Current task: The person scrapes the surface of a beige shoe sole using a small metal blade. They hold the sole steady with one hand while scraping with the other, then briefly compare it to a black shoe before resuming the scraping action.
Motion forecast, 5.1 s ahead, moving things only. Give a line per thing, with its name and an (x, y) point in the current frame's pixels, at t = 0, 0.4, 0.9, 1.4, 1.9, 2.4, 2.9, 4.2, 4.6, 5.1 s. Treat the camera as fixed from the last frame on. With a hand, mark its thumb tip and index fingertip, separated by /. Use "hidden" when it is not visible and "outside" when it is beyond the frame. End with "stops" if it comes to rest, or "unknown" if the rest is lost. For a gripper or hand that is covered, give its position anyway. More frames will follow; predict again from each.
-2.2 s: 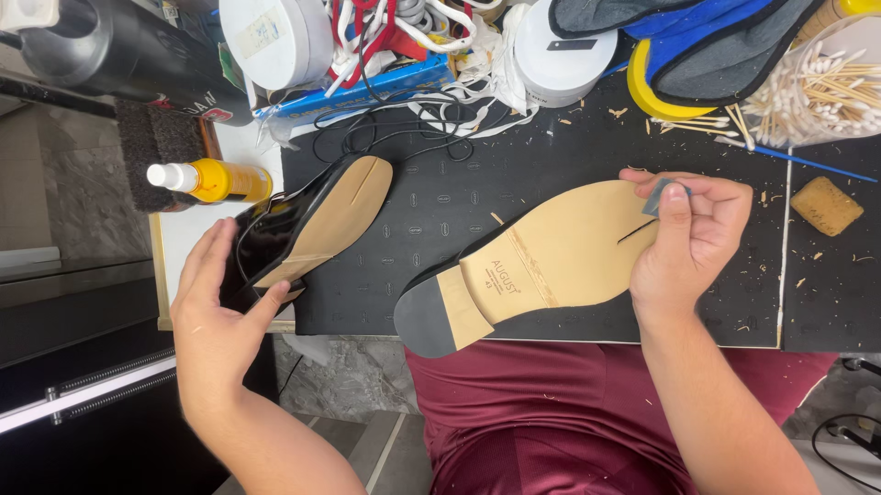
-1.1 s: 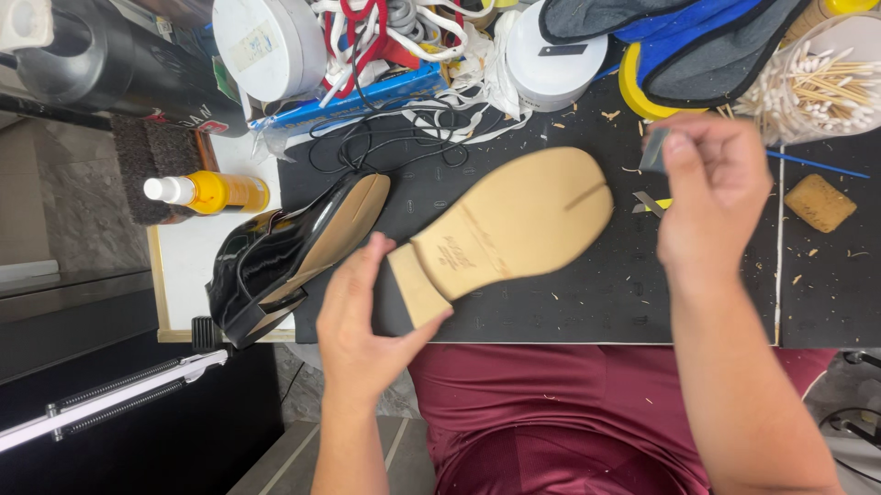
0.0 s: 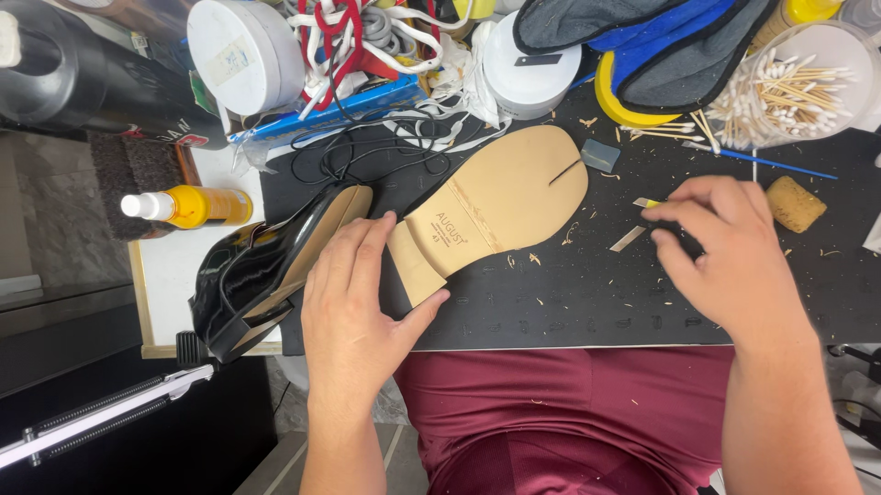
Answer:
yellow craft knife: (652, 205) (668, 209) (657, 217) (549, 229) (466, 224) (465, 226) (459, 223) (448, 213) (449, 214) (457, 220)
left hand: (443, 296)/(385, 217) (454, 290)/(408, 203) (468, 290)/(417, 206) (470, 284)/(418, 202) (470, 283)/(420, 198) stops
right hand: (660, 243)/(656, 218) (662, 237)/(674, 204) (659, 233)/(665, 212) (552, 231)/(554, 214) (466, 221)/(467, 212) (463, 224)/(459, 207) (464, 233)/(469, 227) (465, 232)/(475, 229) (471, 235)/(481, 233) (476, 242)/(489, 242)

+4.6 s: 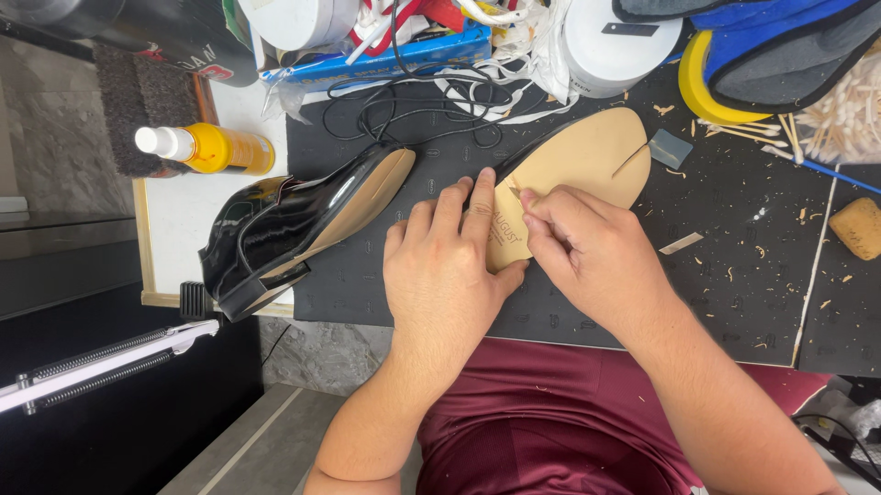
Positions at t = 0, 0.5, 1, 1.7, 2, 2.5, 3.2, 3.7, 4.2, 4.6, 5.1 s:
yellow craft knife: (524, 199) (530, 208) (534, 216) (537, 223) (541, 229) (549, 240) (565, 258) (560, 252) (546, 236) (547, 239) (551, 249)
right hand: (530, 223)/(542, 222) (533, 230)/(548, 233) (536, 240)/(551, 243) (537, 243)/(555, 248) (543, 249)/(558, 253) (546, 262)/(559, 257) (554, 251)/(560, 244) (547, 250)/(551, 234) (541, 254)/(555, 255) (545, 259)/(559, 260) (552, 269)/(567, 268)

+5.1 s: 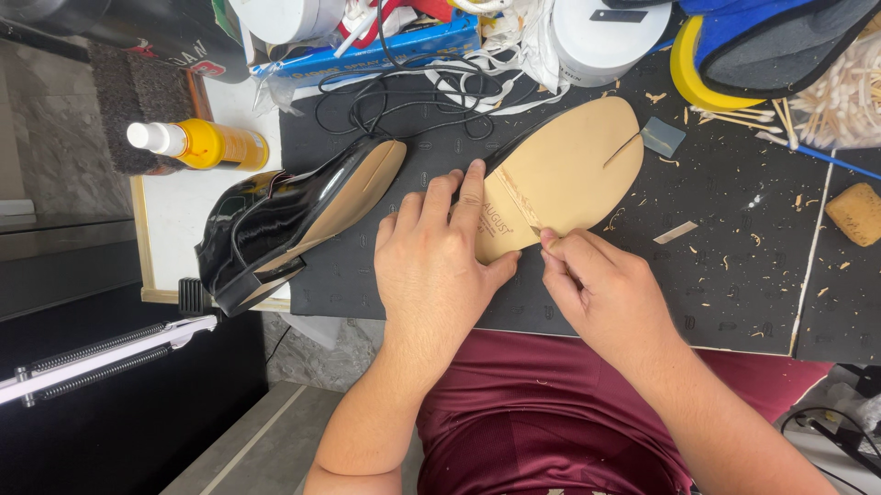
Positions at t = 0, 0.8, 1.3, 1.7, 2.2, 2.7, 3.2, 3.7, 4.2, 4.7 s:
black shoe with beige stamped sole: (520, 197) (519, 198) (528, 206) (522, 207) (524, 216) (527, 214) (526, 213) (527, 214) (524, 213) (527, 205)
yellow craft knife: (544, 239) (570, 286) (553, 218) (542, 205) (562, 208) (565, 172) (543, 167) (541, 183) (738, 190) (734, 184)
left hand: (508, 264)/(474, 163) (505, 263)/(475, 163) (514, 265)/(492, 163) (512, 262)/(486, 163) (503, 265)/(493, 161) (503, 265)/(505, 155) (504, 261)/(502, 153) (504, 263)/(506, 154) (504, 262)/(520, 151) (508, 267)/(513, 163)
right hand: (545, 259)/(560, 258) (553, 286)/(559, 280) (541, 210)/(545, 189) (536, 204)/(533, 176) (560, 208)/(549, 186) (551, 177)/(548, 161) (551, 176)/(542, 162) (557, 195)/(543, 179) (728, 193)/(730, 174) (687, 244)/(687, 232)

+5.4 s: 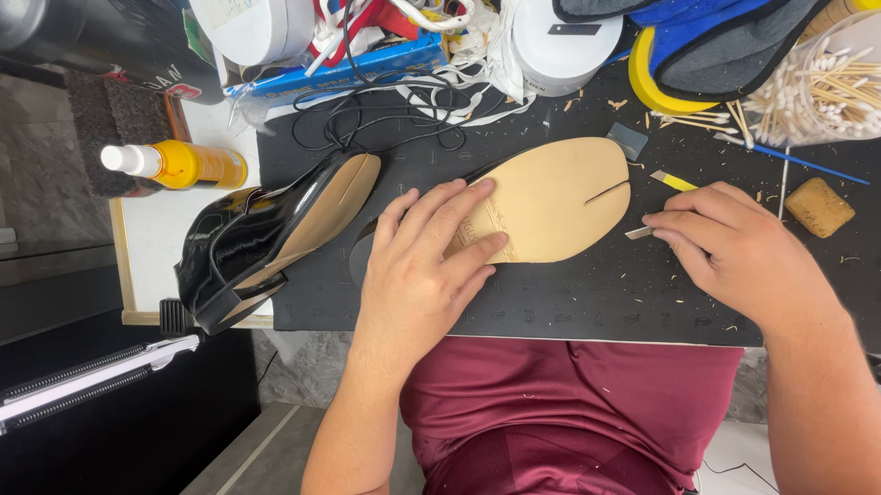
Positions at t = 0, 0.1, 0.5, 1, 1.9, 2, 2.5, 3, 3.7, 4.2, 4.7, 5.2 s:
small metal blade: (643, 231) (643, 233) (648, 226) (651, 229) (578, 227) (560, 224) (670, 188) (648, 207) (519, 168) (510, 163) stops
left hand: (490, 279)/(497, 240) (497, 277)/(497, 220) (499, 278)/(499, 190) (492, 273)/(471, 171) (493, 267)/(464, 172) (492, 270)/(465, 172) (483, 237)/(449, 194) (490, 257)/(458, 177) (499, 256)/(484, 167) stops
right hand: (664, 239)/(653, 222) (660, 246)/(651, 227) (655, 239)/(654, 222) (653, 240)/(655, 227) (593, 232)/(592, 224) (578, 224)/(579, 216) (677, 187)/(704, 149) (661, 203)/(690, 157) (541, 173)/(530, 155) (529, 173)/(519, 156) (528, 177)/(518, 160) (526, 180)/(517, 161)

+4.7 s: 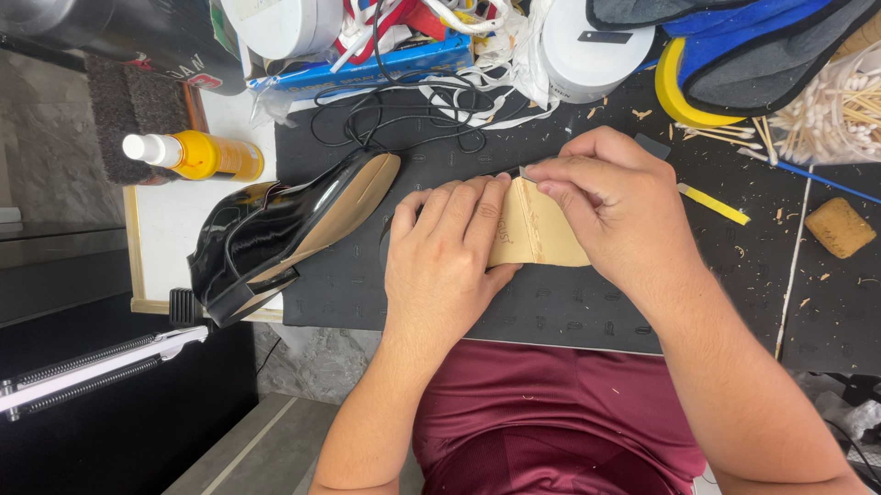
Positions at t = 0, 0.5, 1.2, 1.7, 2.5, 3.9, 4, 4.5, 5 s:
small metal blade: (530, 173) (533, 178) (536, 175) (524, 173) (524, 181) (528, 197) (527, 190) (527, 198) (531, 207)
right hand: (545, 185)/(536, 167) (543, 189)/(535, 168) (552, 183)/(540, 165) (544, 181)/(530, 170) (559, 197)/(529, 182) (551, 204)/(535, 193) (550, 197)/(536, 187) (546, 208)/(535, 193) (556, 213)/(541, 202)

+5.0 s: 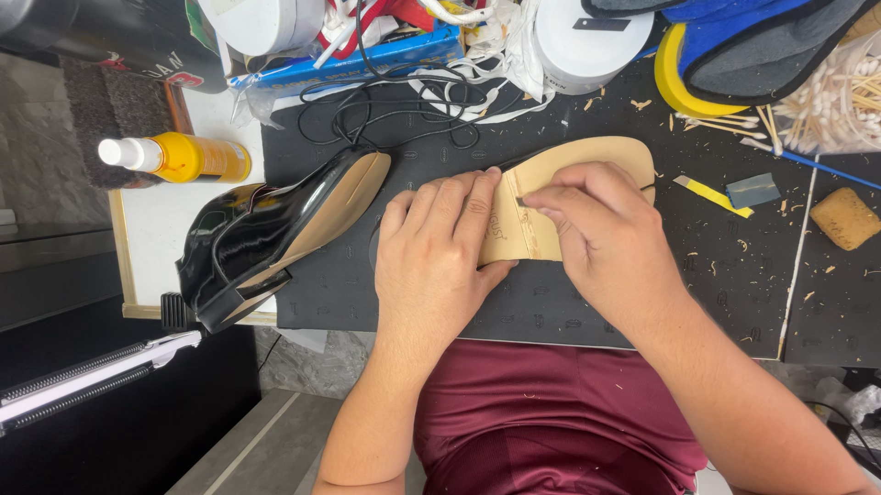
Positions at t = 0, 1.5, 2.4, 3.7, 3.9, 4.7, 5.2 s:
small metal blade: (523, 202) (519, 205) (523, 207) (524, 230) (526, 233) (529, 245) (533, 251)
right hand: (549, 207)/(533, 197) (545, 217)/(528, 201) (549, 218)/(535, 206) (560, 242)/(535, 226) (564, 247)/(535, 228) (559, 256)/(538, 238) (565, 267)/(542, 249)

